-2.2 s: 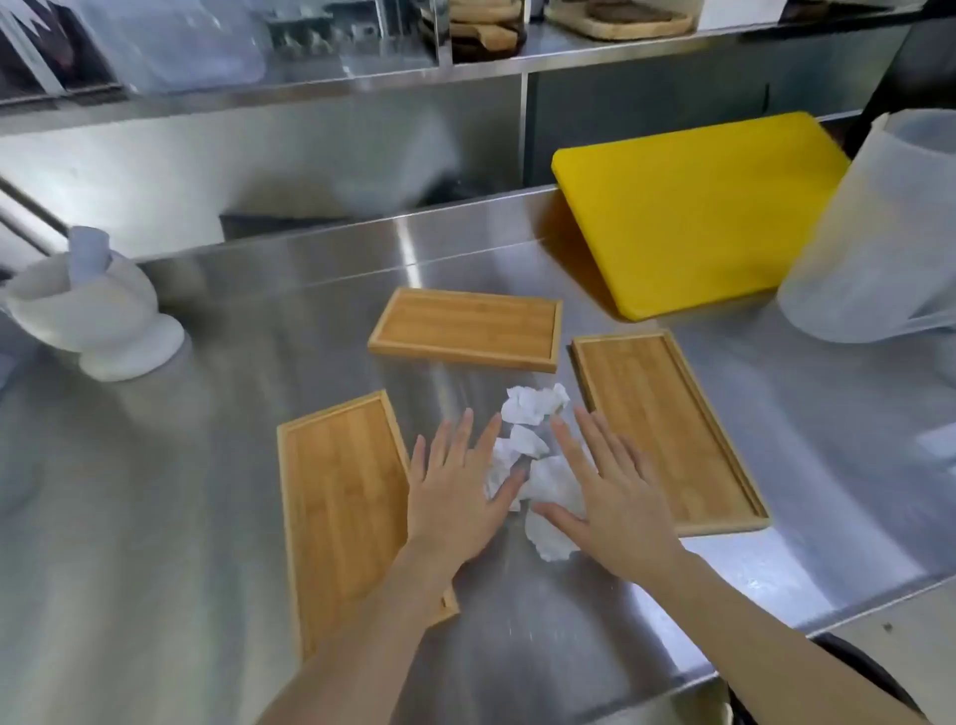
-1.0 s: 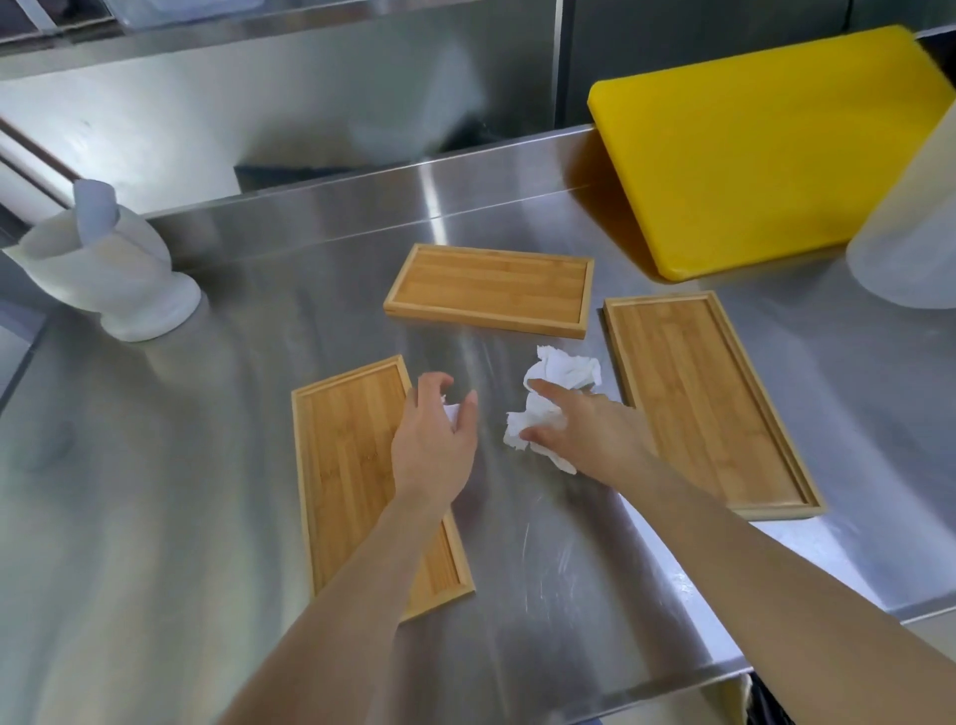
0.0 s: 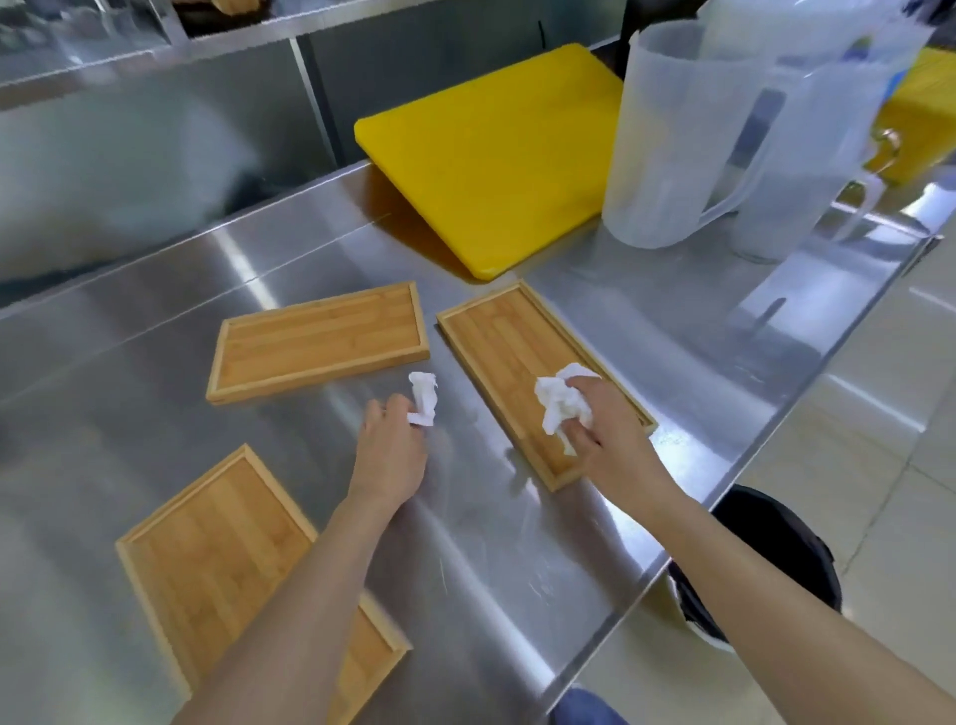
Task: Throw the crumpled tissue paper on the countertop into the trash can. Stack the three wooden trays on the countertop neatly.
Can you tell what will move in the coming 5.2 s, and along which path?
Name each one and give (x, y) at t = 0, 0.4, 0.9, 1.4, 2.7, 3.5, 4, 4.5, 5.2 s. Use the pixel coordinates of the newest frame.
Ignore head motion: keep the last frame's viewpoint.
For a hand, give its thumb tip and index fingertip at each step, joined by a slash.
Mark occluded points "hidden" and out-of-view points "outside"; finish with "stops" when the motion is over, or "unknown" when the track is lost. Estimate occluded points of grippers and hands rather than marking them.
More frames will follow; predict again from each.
crumpled white tissue: (563, 399) (723, 391) outside (867, 532) (717, 571) stops
crumpled white tissue pieces: (423, 399) (618, 384) (951, 430) (837, 515) outside hidden hidden hidden hidden
rectangular wooden tray: (246, 590) (246, 590) (246, 590) (246, 590) (246, 590) (246, 590) (246, 590) (260, 607) (299, 545)
left hand: (404, 421)/(414, 421) (594, 406)/(605, 409) (886, 442)/(931, 449) (811, 513)/(825, 494) (923, 445)/(905, 387) (480, 389)/(432, 331) (213, 557)/(139, 536) (239, 621)/(165, 626) (228, 571)/(249, 559)
right hand: (570, 414)/(552, 392) (741, 409)/(738, 367) outside (911, 540)/(906, 517) outside (543, 394)/(540, 293) (289, 521)/(285, 409) (272, 603)/(305, 504) (351, 490)/(332, 497)

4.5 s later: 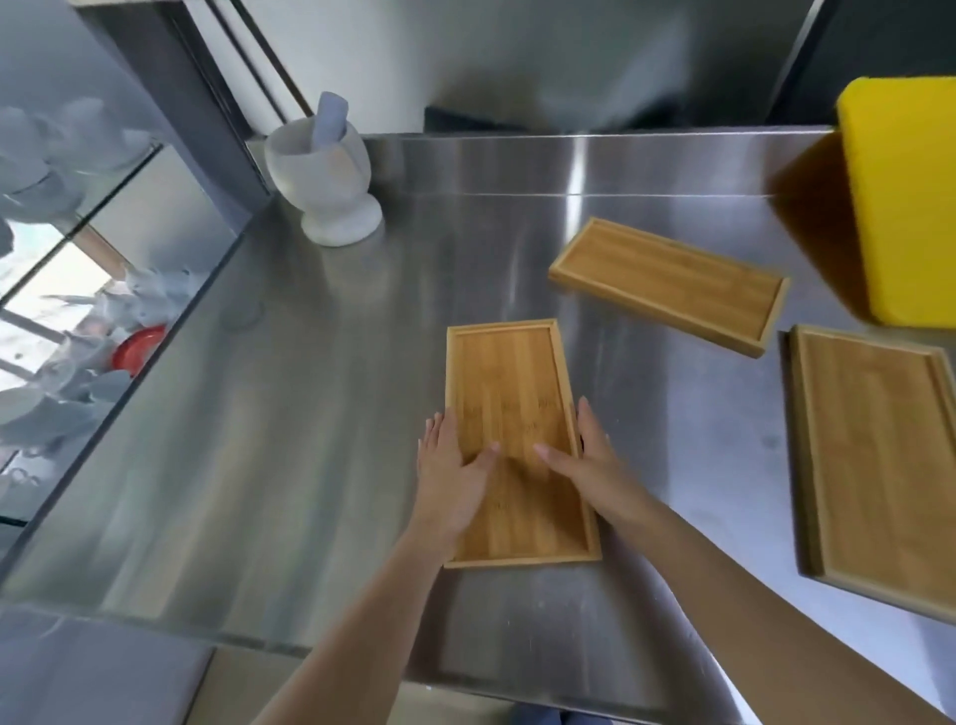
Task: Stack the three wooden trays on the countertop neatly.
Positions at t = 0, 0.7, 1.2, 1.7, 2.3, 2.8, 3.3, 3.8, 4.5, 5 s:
rectangular wooden tray: (515, 437) (577, 420) (865, 448) outside (954, 466) (955, 462) outside (868, 346) (732, 256) (714, 252)
rectangular wooden tray: (884, 463) (884, 463) (884, 463) (884, 463) (884, 463) (895, 603) (915, 598) (871, 478) (712, 322) (684, 317)
left hand: (495, 433)/(451, 398) (514, 396)/(524, 400) (751, 390)/(730, 427) (860, 420)/(855, 455) (833, 422)/(831, 441) (838, 442)/(862, 431) (890, 438)/(861, 410) (783, 341)/(762, 340) (712, 273)/(675, 291) (593, 225)/(593, 235)
right hand: (525, 441)/(574, 395) (631, 413)/(614, 406) (936, 419)/(926, 448) outside outside outside outside (894, 342)/(873, 336) (834, 267)/(847, 251) (809, 251)/(807, 243)

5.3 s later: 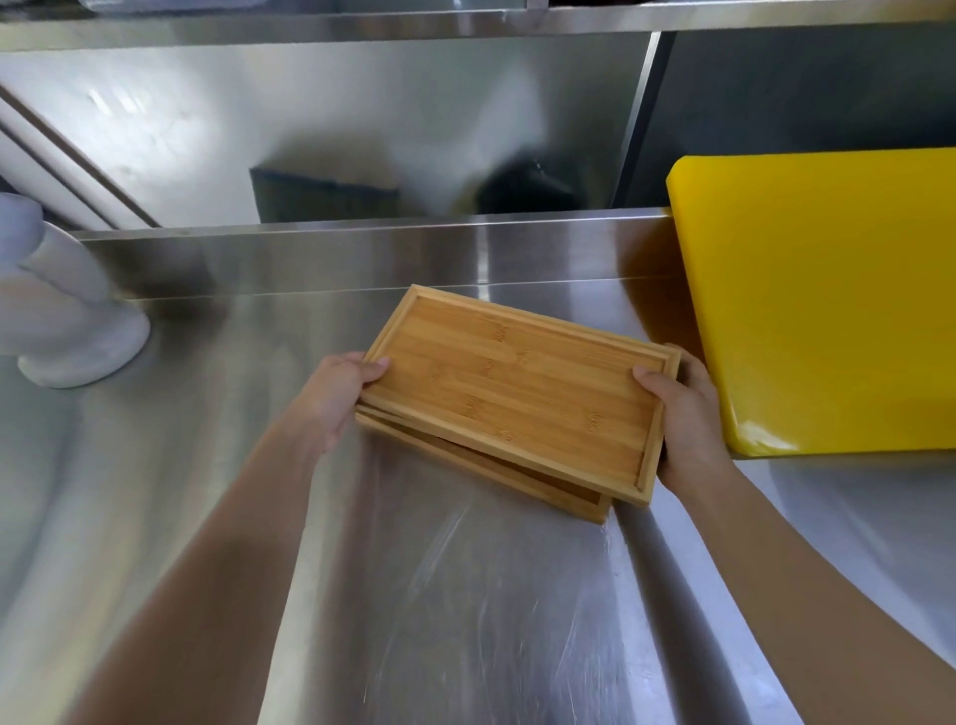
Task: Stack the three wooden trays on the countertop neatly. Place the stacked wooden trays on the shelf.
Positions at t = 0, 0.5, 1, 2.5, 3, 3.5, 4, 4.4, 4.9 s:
rectangular wooden tray: (518, 387) (510, 403) (512, 397) (480, 464) (475, 456) (475, 457) (470, 450) (462, 450) (418, 231)
rectangular wooden tray: (505, 453) (494, 464) (498, 458) (517, 607) (515, 601) (508, 601) (500, 594) (500, 584) (454, 413)
rectangular wooden tray: (485, 468) (485, 468) (485, 468) (511, 617) (509, 614) (502, 614) (498, 614) (497, 607) (450, 429)
left hand: (389, 365)/(403, 371) (387, 377)/(403, 365) (391, 365)/(402, 352) (421, 436)/(398, 395) (416, 446)/(405, 414) (430, 505)/(420, 471) (430, 492)/(421, 455) (435, 494)/(436, 498) (355, 264)/(292, 217)
right hand: (638, 366)/(652, 342) (622, 398)/(642, 366) (622, 393)/(639, 364) (524, 466)/(521, 409) (517, 465)/(515, 413) (519, 469)/(517, 420) (516, 461)/(506, 424) (527, 484)/(516, 466) (510, 282)/(511, 249)

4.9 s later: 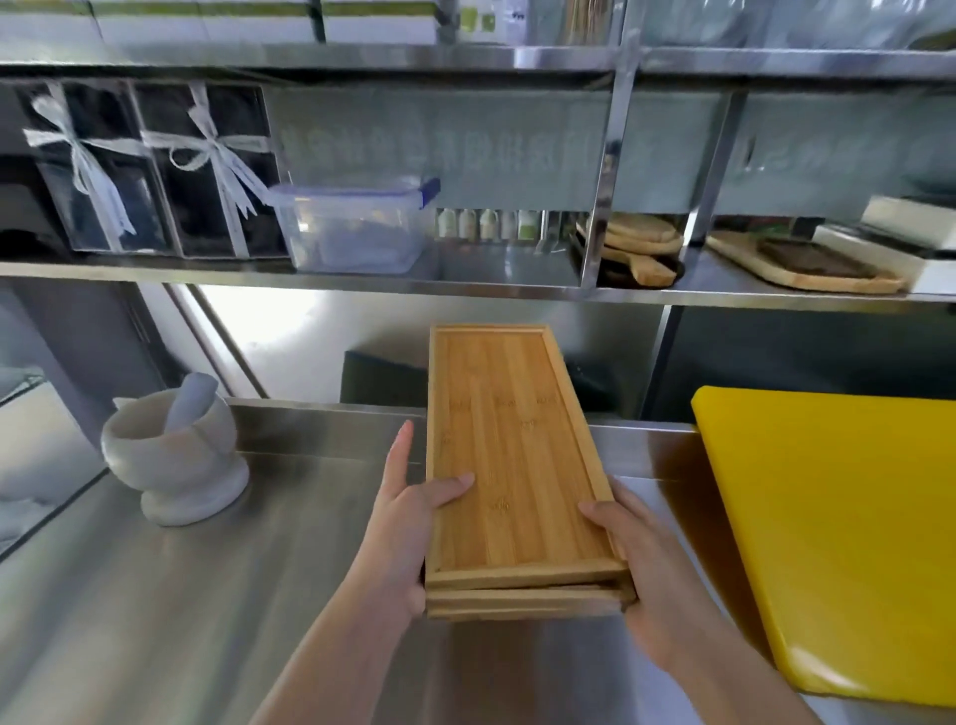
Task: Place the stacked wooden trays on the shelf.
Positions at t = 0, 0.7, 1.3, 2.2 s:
rectangular wooden tray: (511, 444) (495, 254) (486, 246) (489, 240)
rectangular wooden tray: (524, 595) (493, 325) (483, 291) (487, 278)
rectangular wooden tray: (524, 610) (494, 344) (484, 307) (485, 294)
left hand: (467, 465)/(424, 425) (465, 257)/(457, 250) (414, 267)/(436, 318) (444, 290)/(434, 293)
right hand: (576, 489)/(575, 461) (536, 263)/(541, 248) (517, 260)/(513, 255) (507, 285)/(529, 229)

